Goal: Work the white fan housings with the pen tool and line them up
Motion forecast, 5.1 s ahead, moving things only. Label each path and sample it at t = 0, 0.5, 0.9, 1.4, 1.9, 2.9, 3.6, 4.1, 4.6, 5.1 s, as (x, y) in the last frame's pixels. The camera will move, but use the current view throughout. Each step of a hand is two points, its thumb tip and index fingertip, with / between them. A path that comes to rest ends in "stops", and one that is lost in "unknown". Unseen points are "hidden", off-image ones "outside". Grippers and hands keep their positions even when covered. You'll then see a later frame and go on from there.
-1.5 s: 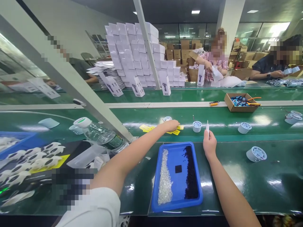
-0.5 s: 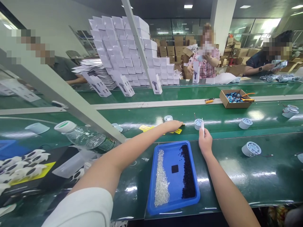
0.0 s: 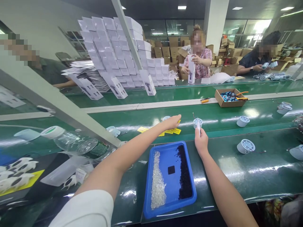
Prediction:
white pen tool: (198, 129) (199, 127) (198, 127) (202, 126) (211, 128) (200, 126) (201, 124) (198, 123) (194, 126) (169, 150)
yellow label card: (178, 122) (180, 131) (182, 131) (187, 128) (229, 132) (269, 139) stops
yellow label card: hidden hidden hidden hidden hidden hidden hidden (82, 194) (59, 210) (59, 210)
white fan housing: (166, 119) (166, 119) (166, 119) (166, 119) (166, 119) (184, 119) (122, 164) stops
white fan housing: (113, 131) (113, 131) (113, 131) (113, 131) (113, 131) (113, 131) (113, 131) (113, 131) (113, 131) (165, 125)
left hand: (179, 123)/(180, 121) (175, 132)/(178, 127) (177, 132)/(179, 129) (180, 129)/(181, 128) (225, 132)/(228, 132) (188, 118)/(187, 114) unknown
right hand: (197, 128)/(195, 133) (197, 128)/(195, 133) (197, 128)/(195, 133) (200, 127)/(196, 131) (207, 134)/(199, 127) (198, 128)/(196, 130) (198, 124)/(197, 130) (198, 124)/(196, 128) (194, 127)/(195, 128) (166, 148)/(169, 149)

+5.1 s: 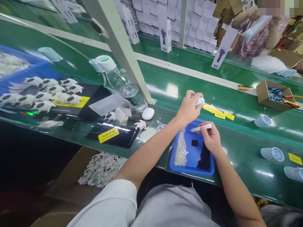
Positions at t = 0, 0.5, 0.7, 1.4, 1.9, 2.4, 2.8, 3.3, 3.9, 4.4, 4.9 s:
white pen tool: (201, 128) (198, 126) (198, 126) (211, 128) (204, 133) (207, 133) (229, 123) (229, 125) (223, 127) (227, 125) (221, 119)
white fan housing: (199, 101) (195, 78) (204, 75) (202, 69) (209, 80) (213, 92) (218, 101) (221, 106) (226, 112) (230, 112) (213, 95)
left hand: (197, 104)/(200, 96) (198, 83)/(196, 71) (209, 74)/(205, 65) (212, 59)/(203, 67) (216, 69)/(215, 76) (216, 86)/(216, 89) (220, 96)/(219, 99) (225, 101)/(220, 103) (238, 93)/(219, 108) (243, 98)/(226, 107) (221, 100)/(212, 91)
right hand: (200, 126)/(199, 126) (197, 125)/(197, 125) (198, 125)/(198, 125) (209, 125)/(210, 127) (200, 130)/(201, 133) (206, 133)/(205, 133) (228, 124)/(229, 122) (230, 126)/(230, 123) (223, 128)/(220, 140) (225, 127)/(223, 138) (219, 121)/(218, 119)

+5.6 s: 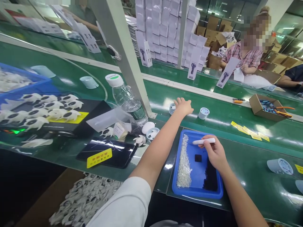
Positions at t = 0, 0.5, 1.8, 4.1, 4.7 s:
white pen tool: (204, 141) (202, 142) (206, 149) (231, 132) (221, 131)
white fan housing: (173, 109) hidden (213, 101) (231, 117) (215, 117)
right hand: (205, 141)/(202, 140) (202, 141)/(201, 140) (203, 149)/(204, 149) (227, 135)/(222, 133) (220, 135)/(221, 133)

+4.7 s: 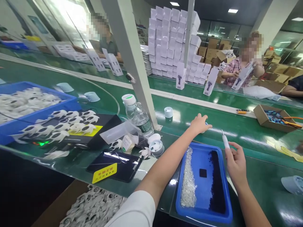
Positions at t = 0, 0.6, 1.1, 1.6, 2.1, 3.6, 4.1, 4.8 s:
white pen tool: (226, 143) (206, 152) (208, 152) (218, 152) (219, 152) (235, 147) (228, 143) (233, 147)
white fan housing: (243, 134) (248, 139) stops
white fan housing: (169, 112) (171, 113) (183, 114) (188, 118) (202, 111) (221, 124) (226, 125) (237, 129)
left hand: (212, 126)/(207, 119) (185, 119)/(180, 114) (190, 115)/(189, 116) (193, 121)/(193, 118) (202, 106)/(201, 107) (226, 121)/(222, 122) (231, 119)/(222, 124) (244, 129)/(229, 127)
right hand: (225, 146)/(226, 144) (205, 152)/(204, 150) (207, 151)/(206, 151) (214, 148)/(215, 154) (216, 147)/(218, 154) (234, 148)/(233, 144) (226, 148)/(222, 145) (230, 148)/(222, 143)

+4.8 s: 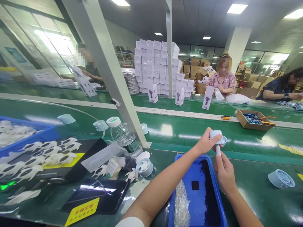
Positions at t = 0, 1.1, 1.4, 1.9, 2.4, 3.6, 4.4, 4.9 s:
white pen tool: (218, 152) (197, 161) (196, 162) (196, 162) (198, 163) (200, 165) (221, 154) (222, 153)
white fan housing: (144, 167) (146, 164) (152, 161) (188, 122) (188, 117) (189, 118) (202, 131) (205, 132)
white fan housing: (216, 136) (195, 139) stops
left hand: (223, 134)/(212, 134) (140, 179)/(153, 164) (153, 165)/(156, 155) (191, 126)/(192, 114) (195, 120)/(195, 112) (196, 115)/(189, 113) (206, 125)/(205, 129) (209, 126)/(207, 130)
right hand: (215, 154)/(209, 150) (194, 161)/(194, 160) (193, 161)/(194, 161) (194, 160)/(195, 161) (194, 160)/(197, 165) (194, 163)/(196, 167) (221, 157)/(222, 153) (222, 155)/(222, 151)

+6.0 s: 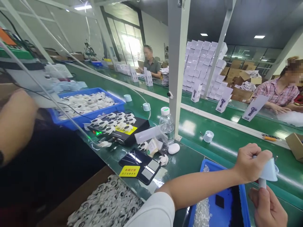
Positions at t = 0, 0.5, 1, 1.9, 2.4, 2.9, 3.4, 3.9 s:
white pen tool: (262, 185) (251, 173) (247, 178) (224, 177) (227, 176) (231, 185) (243, 179) (240, 179)
white fan housing: (267, 169) (252, 146) (232, 151) (236, 156) stops
white fan housing: (208, 136) (208, 136) (208, 136) (228, 131) (231, 127) (228, 125) (228, 123) (227, 123)
left hand: (270, 152)/(256, 163) (256, 153)/(245, 137) (234, 156)/(235, 151) (226, 129)/(225, 130) (227, 123)/(225, 124) (225, 120)/(224, 120) (225, 114)/(221, 118) (229, 110)/(226, 112)
right hand: (260, 189)/(254, 195) (249, 177)/(247, 171) (244, 179)/(248, 180) (223, 178)/(221, 174) (227, 176)/(224, 174) (227, 178)/(228, 185) (244, 174)/(242, 178) (239, 174)/(238, 180)

